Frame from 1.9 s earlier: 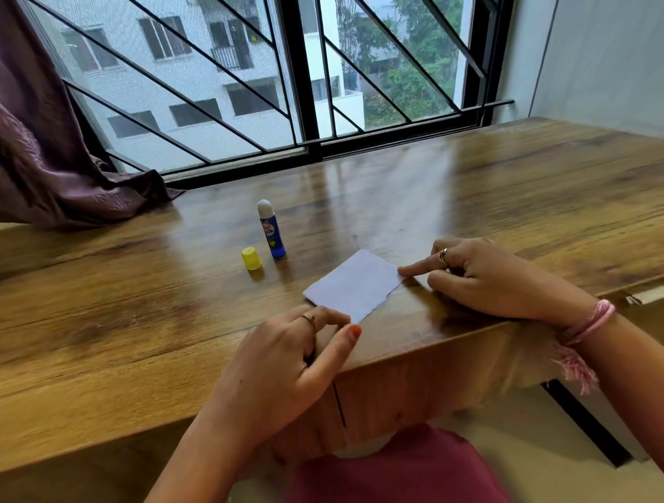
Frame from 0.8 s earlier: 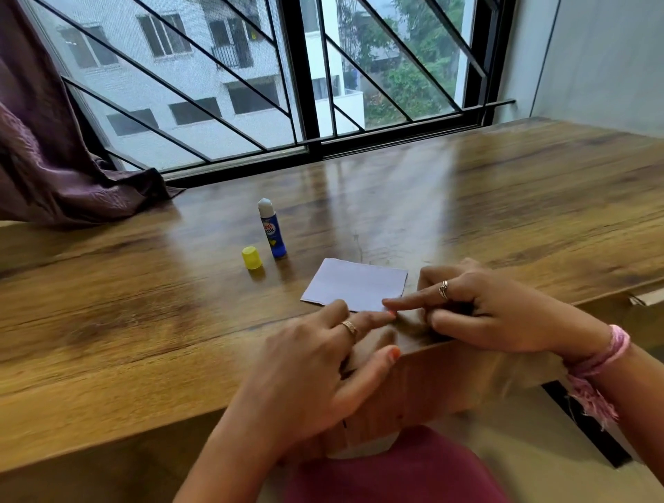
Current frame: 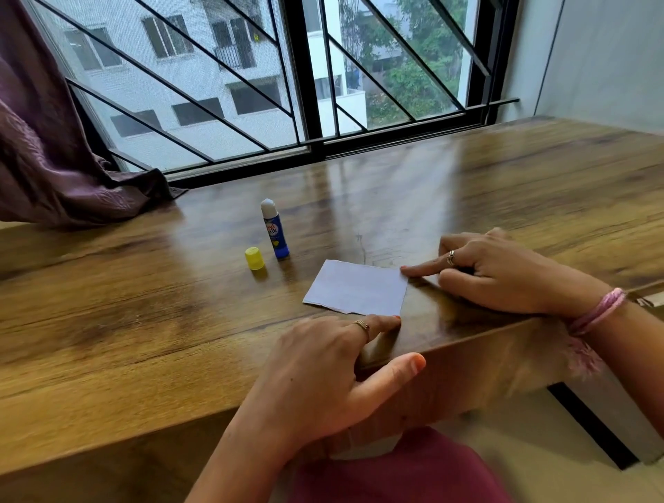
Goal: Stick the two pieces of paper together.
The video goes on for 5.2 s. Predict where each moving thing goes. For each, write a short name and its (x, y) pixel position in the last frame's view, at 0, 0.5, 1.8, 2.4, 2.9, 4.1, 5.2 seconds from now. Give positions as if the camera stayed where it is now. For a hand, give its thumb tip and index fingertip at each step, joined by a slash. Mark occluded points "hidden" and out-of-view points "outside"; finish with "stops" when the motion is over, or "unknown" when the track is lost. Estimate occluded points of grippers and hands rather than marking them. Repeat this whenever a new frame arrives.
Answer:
white glued paper: (357, 288) (372, 288) (382, 297) (379, 297) (364, 299) (360, 299) (366, 293)
left hand: (428, 363)/(413, 309) (386, 332)/(369, 331) (407, 356)/(393, 334) (403, 348)/(395, 330) (330, 310)/(319, 297) (421, 358)/(411, 312) (354, 313)/(343, 266)
right hand: (431, 267)/(394, 267) (440, 305)/(403, 302) (431, 317)/(377, 313) (452, 249)/(406, 263) (437, 298)/(385, 317) (435, 265)/(392, 286) (410, 274)/(395, 270)

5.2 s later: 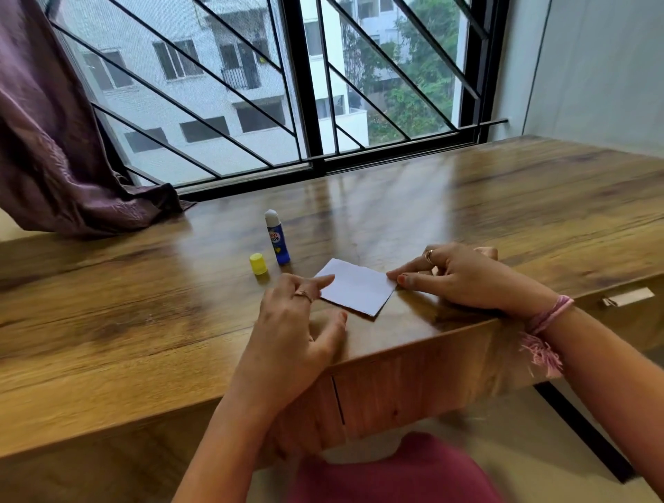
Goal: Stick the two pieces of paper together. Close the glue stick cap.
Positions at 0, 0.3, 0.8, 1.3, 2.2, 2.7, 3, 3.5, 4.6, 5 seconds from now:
white glued paper: (355, 286) (354, 288) (344, 282) (357, 259) (361, 256) (357, 254) (349, 244) stops
blue glue stick: (277, 238) (277, 238) (277, 238) (277, 238) (277, 238) (277, 234) (303, 223) (316, 226) (331, 228) (331, 228)
left hand: (347, 310)/(338, 269) (370, 323)/(342, 280) (365, 319)/(344, 279) (321, 292)/(311, 270) (286, 236)/(253, 215) (298, 233)/(282, 227) (324, 224)/(312, 218) (332, 227)/(336, 223) (328, 229)/(344, 215) (329, 229)/(346, 215)
right hand: (398, 275)/(386, 274) (394, 283)/(387, 271) (359, 295)/(336, 291) (369, 275)/(349, 268) (375, 260)/(355, 237) (370, 264)/(350, 247) (355, 262)/(350, 247) (326, 262)/(319, 265) (331, 258)/(336, 258) (332, 261)/(330, 258)

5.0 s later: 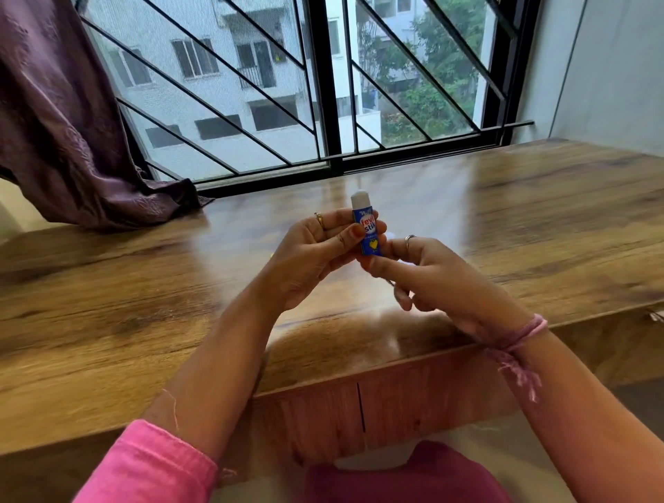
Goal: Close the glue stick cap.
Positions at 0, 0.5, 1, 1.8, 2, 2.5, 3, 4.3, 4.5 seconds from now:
blue glue stick: (367, 228) (373, 235) (372, 231) (377, 239) (378, 241) (378, 241) (377, 240) (369, 259) (367, 256)
yellow glue stick cap: (280, 260) (280, 260) (280, 260) (280, 260) (280, 260) (280, 260) (280, 260) (279, 257) (300, 227)
left hand: (359, 229)/(375, 215) (363, 235)/(379, 220) (365, 234)/(378, 217) (368, 237)/(384, 224) (371, 241)/(386, 227) (372, 241)/(386, 226) (370, 239)/(383, 226) (289, 268)/(286, 255) (304, 229)/(300, 221)
right hand: (360, 262)/(357, 259) (359, 268)/(366, 261) (360, 264)/(374, 257) (370, 276)/(367, 267) (360, 279)/(381, 270) (362, 276)/(375, 275) (362, 272)/(366, 269) (355, 285)/(366, 270) (354, 281)/(365, 268)

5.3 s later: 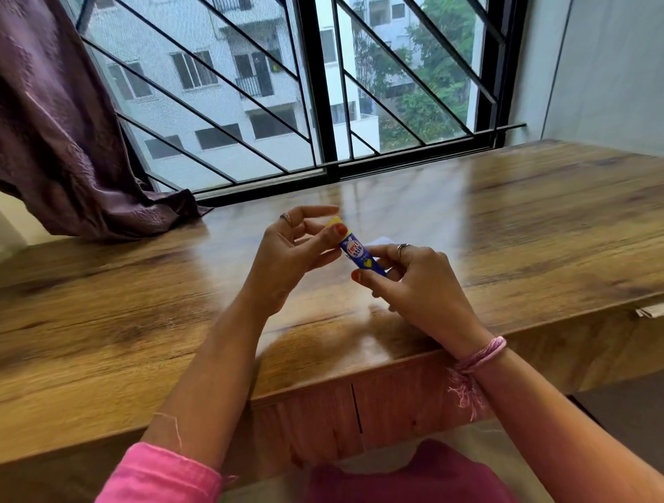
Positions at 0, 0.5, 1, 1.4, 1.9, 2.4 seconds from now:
white glued paper: (381, 244) (381, 244) (381, 244) (381, 244) (370, 251) (369, 252)
blue glue stick: (358, 254) (360, 243) (349, 238) (306, 239) (309, 237) (310, 232)
yellow glue stick cap: (336, 224) (344, 213) (335, 208) (299, 217) (304, 213) (305, 210)
left hand: (340, 231)/(338, 214) (369, 251)/(351, 202) (355, 243)/(338, 193) (314, 245)/(301, 229) (316, 245)/(305, 228) (318, 252)/(304, 232)
right hand: (352, 273)/(357, 248) (353, 274)/(391, 233) (356, 271)/(379, 241) (428, 259)/(406, 260) (392, 267)/(368, 262) (394, 260)/(367, 243)

